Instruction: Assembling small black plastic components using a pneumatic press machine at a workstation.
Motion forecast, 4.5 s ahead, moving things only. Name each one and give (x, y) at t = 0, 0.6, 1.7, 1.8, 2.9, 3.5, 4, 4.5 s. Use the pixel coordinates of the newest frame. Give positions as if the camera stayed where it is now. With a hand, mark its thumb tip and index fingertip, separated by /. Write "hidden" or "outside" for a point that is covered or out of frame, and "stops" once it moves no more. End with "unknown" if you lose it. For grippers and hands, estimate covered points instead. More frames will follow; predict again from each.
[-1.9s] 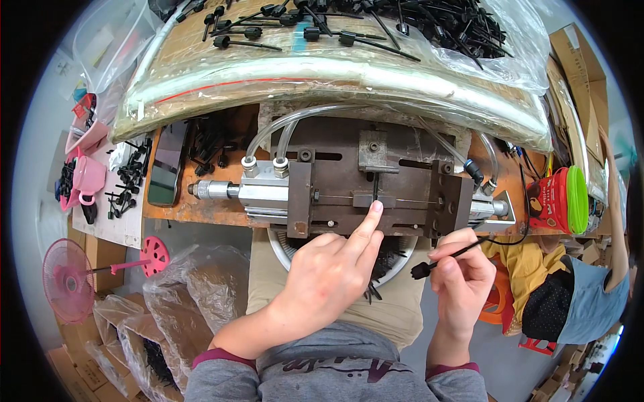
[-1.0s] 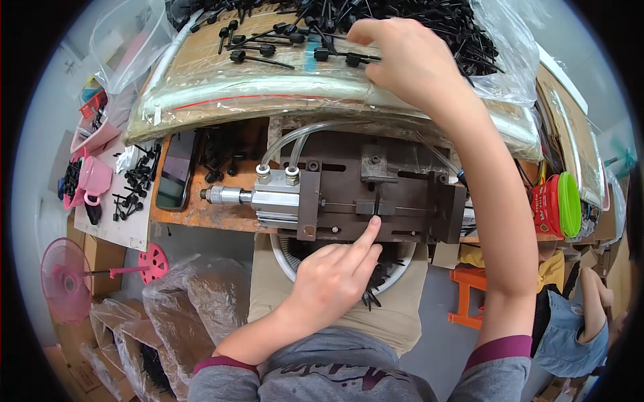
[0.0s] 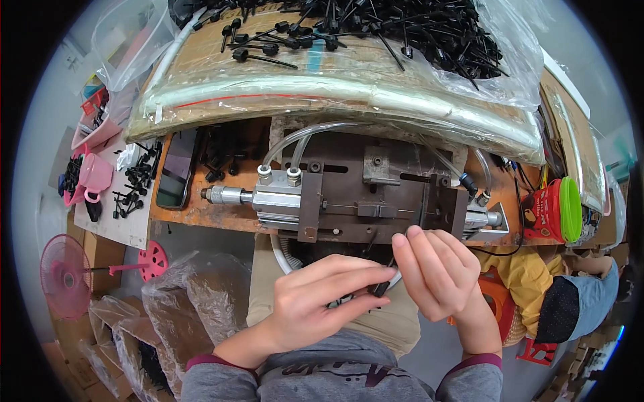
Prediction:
black plastic stem with cap: (385, 279) (377, 202) hidden hidden hidden hidden hidden hidden
black plastic stem with cap: (420, 223) (454, 244) (377, 204) (377, 203) hidden hidden hidden hidden
handful of black plastic stems: hidden hidden hidden hidden (462, 43) (447, 42) (402, 37) (405, 45)
left hand: (379, 299)/(386, 268) (368, 256)/(374, 241) (344, 319)/(354, 304) (344, 319)/(354, 304) (355, 318)/(369, 289) (354, 317)/(368, 295) (355, 316)/(365, 299) (353, 314)/(365, 292)
right hand: (410, 249)/(404, 234) (419, 270)/(444, 244) (376, 263)/(375, 247) (375, 262)/(375, 247) (472, 56)/(461, 16) (443, 57)/(437, 22) (403, 47)/(403, 24) (415, 50)/(408, 41)

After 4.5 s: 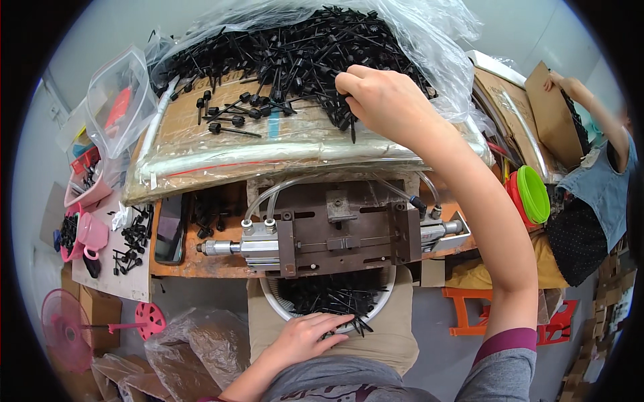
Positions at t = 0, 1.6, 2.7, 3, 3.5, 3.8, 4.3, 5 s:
handful of black plastic stems: (342, 103) (352, 116) (352, 116) (352, 116) hidden hidden hidden hidden
black plastic stem with cap: hidden (411, 221) (345, 251) hidden hidden hidden hidden hidden
black plastic stem with cap: hidden hidden hidden (346, 239) (341, 232) (338, 251) hidden hidden
black plastic stem with cap: hidden hidden hidden hidden (341, 125) (327, 152) (342, 229) (346, 231)
left hand: (346, 338)/(352, 317) (348, 297)/(348, 281) (348, 303)/(348, 283) (348, 206)/(339, 187) (339, 132)/(333, 118) (333, 183)/(327, 159) (344, 285)/(346, 266) (348, 282)/(348, 269)
right hand: (356, 100)/(349, 93) (416, 238)/(425, 215) (369, 291)/(366, 271) (355, 289)/(348, 274) (352, 284)/(349, 263) (410, 137)/(402, 116) (379, 116)/(367, 100) (376, 120)/(367, 97)

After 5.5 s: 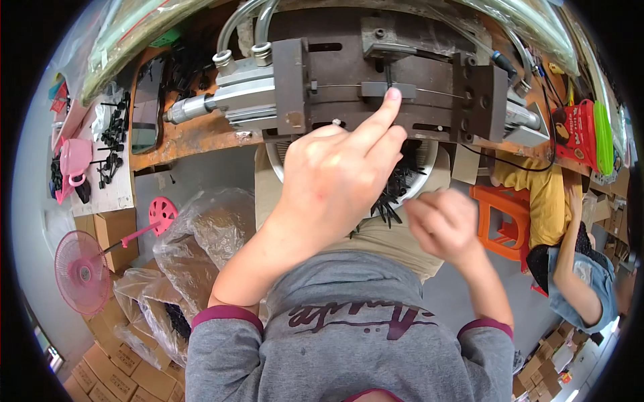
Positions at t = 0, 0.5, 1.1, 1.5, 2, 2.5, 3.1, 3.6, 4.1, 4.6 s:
white plastic basket of black parts: (352, 166) (376, 155) (330, 133) (334, 134) (335, 140) (344, 161) (338, 155) (340, 136) (327, 110) (342, 111)
left hand: (384, 160)/(390, 139) (332, 188)/(339, 159) (259, 148)/(247, 128) (263, 151)/(249, 127) (265, 149)/(255, 137) (256, 166)/(250, 152) (254, 157)/(248, 146) (263, 150)/(259, 144) (261, 126)/(251, 126) (270, 112)/(262, 112)
right hand: (415, 212)/(412, 201) (384, 202)/(374, 188) (340, 185)/(329, 175) (332, 159)/(327, 148) (332, 147)/(324, 117) (337, 230)/(346, 223) (308, 230)/(312, 215) (295, 219)/(300, 222) (300, 204)/(309, 198) (308, 198)/(320, 188)

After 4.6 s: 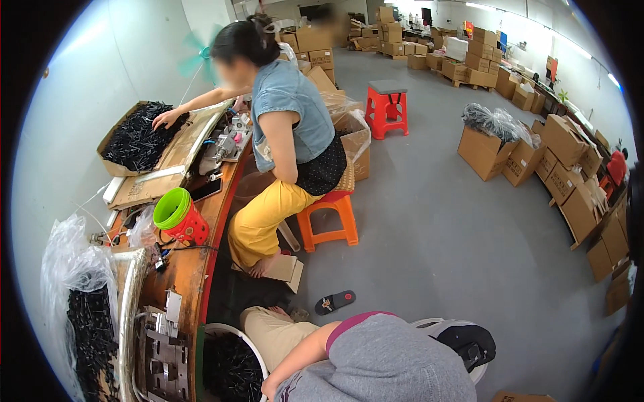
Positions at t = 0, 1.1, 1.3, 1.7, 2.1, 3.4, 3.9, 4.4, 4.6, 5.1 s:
white plastic basket of black parts: (229, 368) (227, 369) (225, 377) (248, 374) (251, 370) (219, 385) stops
black plastic stem with cap: hidden hidden hidden hidden hidden (114, 342) (113, 352) (130, 372) (152, 372) (171, 367)
small bunch of black plastic stems: hidden hidden hidden hidden hidden (114, 323) (108, 306) (113, 311) (114, 310) (104, 299)
left hand: outside outside outside outside outside (119, 343)/(111, 344) (113, 348)/(109, 347) (150, 376)/(137, 370) (177, 381)/(164, 378) (196, 376)/(186, 374)
right hand: outside/(271, 396) outside/(271, 393) outside/(279, 394) (286, 386)/(288, 383) (283, 379)/(279, 376) (118, 327)/(112, 323) (105, 311)/(112, 306) (113, 313)/(112, 311) (115, 312)/(113, 311) (99, 296)/(97, 292)

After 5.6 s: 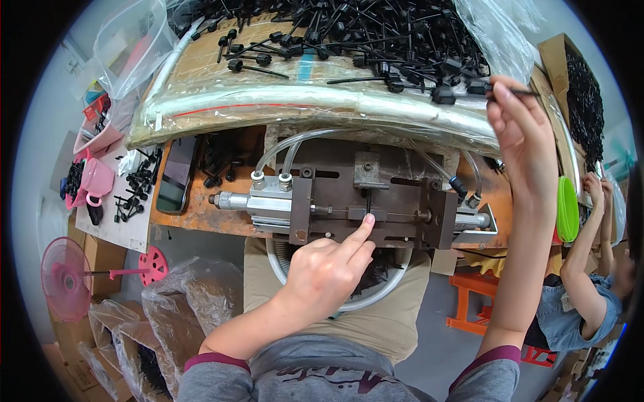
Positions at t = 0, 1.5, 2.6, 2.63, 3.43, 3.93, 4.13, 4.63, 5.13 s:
small bunch of black plastic stems: (478, 93) (427, 262) (418, 244) (417, 242) (370, 204) (368, 224) hidden hidden hidden
black plastic stem with cap: hidden hidden hidden hidden (446, 86) (418, 231) (377, 236) (367, 206) hidden
black plastic stem with cap: hidden hidden hidden hidden hidden hidden (374, 72) (364, 72) (367, 197)
left hand: (362, 263)/(364, 247) (380, 300)/(392, 270) (387, 294)/(399, 266) (385, 296)/(397, 272) (364, 263)/(366, 248) (366, 138)/(369, 108) (365, 77)/(364, 69) (360, 65)/(364, 49) (346, 269)/(370, 243)
right hand: (502, 93)/(488, 78) (431, 253)/(423, 256) (404, 242)/(408, 244) (401, 242)/(405, 243) (452, 96)/(454, 84) (409, 273)/(413, 248) (374, 274)/(376, 259) (365, 263)/(366, 251) (397, 62)/(390, 40)

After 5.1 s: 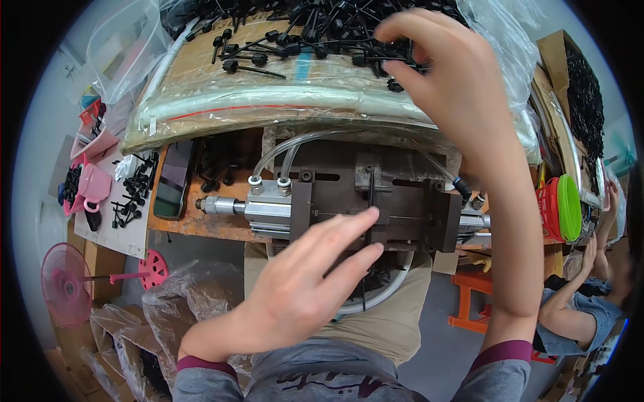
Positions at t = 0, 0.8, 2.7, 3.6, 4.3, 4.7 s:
bunch of black plastic stems: (415, 55) (411, 27) (465, 245) (427, 285) (476, 256) (446, 272)
black plastic stem with cap: hidden hidden hidden (300, 309) (373, 210) (372, 214)
left hand: (350, 274)/(374, 248) (360, 263)/(366, 253) (361, 267)/(368, 251) (357, 340)/(370, 282) (358, 268)/(364, 252) (373, 278)/(378, 256)
right hand: (401, 60)/(393, 37) (420, 50)/(422, 39) (456, 246)/(459, 229) (413, 289)/(404, 273) (453, 258)/(477, 250) (421, 274)/(431, 262)

